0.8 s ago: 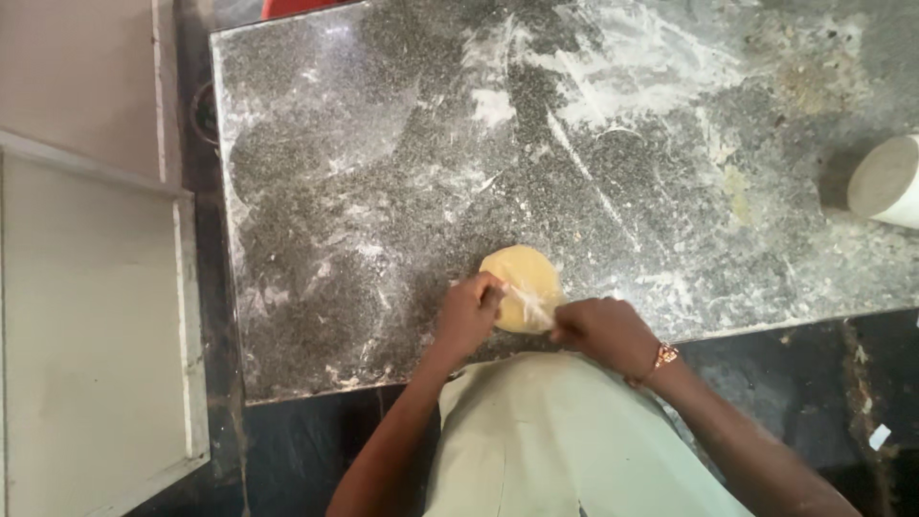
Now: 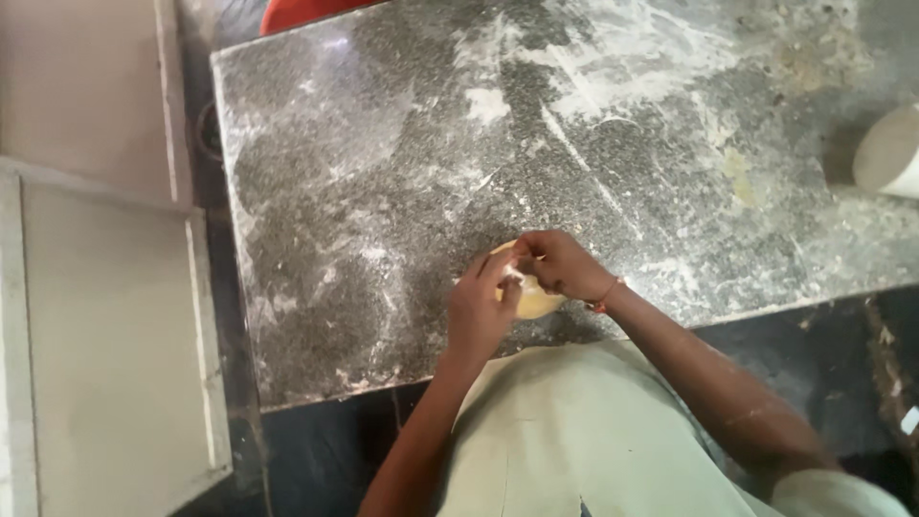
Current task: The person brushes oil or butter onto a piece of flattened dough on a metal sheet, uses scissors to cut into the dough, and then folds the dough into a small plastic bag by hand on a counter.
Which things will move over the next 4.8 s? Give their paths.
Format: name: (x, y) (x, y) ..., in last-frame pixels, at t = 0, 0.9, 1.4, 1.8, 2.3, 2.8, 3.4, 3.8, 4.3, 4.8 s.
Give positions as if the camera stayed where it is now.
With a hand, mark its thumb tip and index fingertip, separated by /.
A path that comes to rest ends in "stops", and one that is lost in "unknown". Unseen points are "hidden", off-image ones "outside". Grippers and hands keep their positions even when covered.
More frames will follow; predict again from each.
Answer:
yellow dough in a small clear plastic bag: (528, 286) (514, 282) (503, 288) (349, 374) outside outside outside outside outside outside
left hand: (512, 278)/(510, 250) (501, 282)/(505, 273) (420, 355)/(399, 342) (320, 422)/(319, 407) outside/(170, 493) outside/(40, 364) outside outside outside outside
right hand: (514, 266)/(516, 269) (541, 284)/(538, 278) (513, 315)/(504, 281) (345, 372)/(367, 367) outside outside outside outside outside outside

